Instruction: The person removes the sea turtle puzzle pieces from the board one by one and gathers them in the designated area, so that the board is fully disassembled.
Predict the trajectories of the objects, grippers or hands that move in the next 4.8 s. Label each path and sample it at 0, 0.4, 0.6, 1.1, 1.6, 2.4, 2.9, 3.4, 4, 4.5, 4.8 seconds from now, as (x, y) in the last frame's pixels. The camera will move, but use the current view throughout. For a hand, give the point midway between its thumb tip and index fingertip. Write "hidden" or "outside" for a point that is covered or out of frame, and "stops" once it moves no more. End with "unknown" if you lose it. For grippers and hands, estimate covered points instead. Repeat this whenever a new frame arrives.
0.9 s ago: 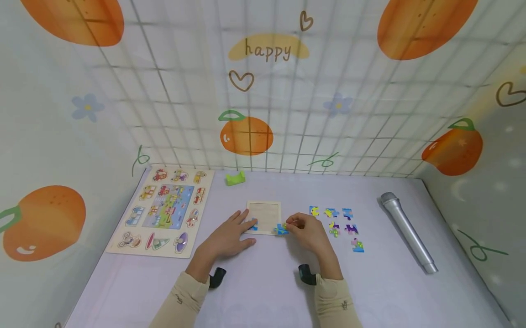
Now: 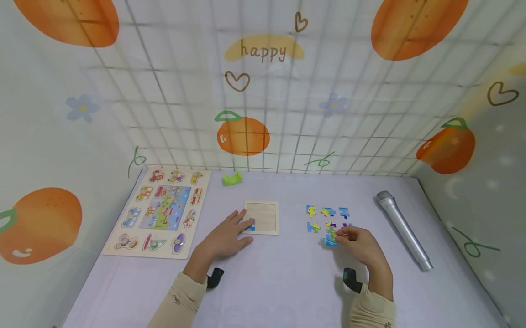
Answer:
right hand: (333, 237) (338, 240) (337, 241) (338, 242) (337, 242) (337, 242) (338, 242) (336, 238) (296, 229) (256, 224) (253, 224)

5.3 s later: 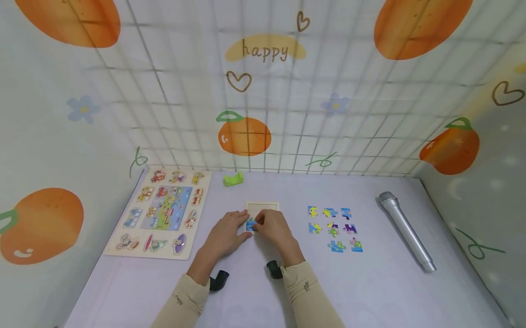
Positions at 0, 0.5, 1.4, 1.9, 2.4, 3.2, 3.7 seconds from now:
blue corner jigsaw piece: (251, 224) (253, 224) (288, 229) (313, 236) (318, 243) stops
right hand: (253, 224) (255, 221) (289, 227) (315, 235) (320, 241) stops

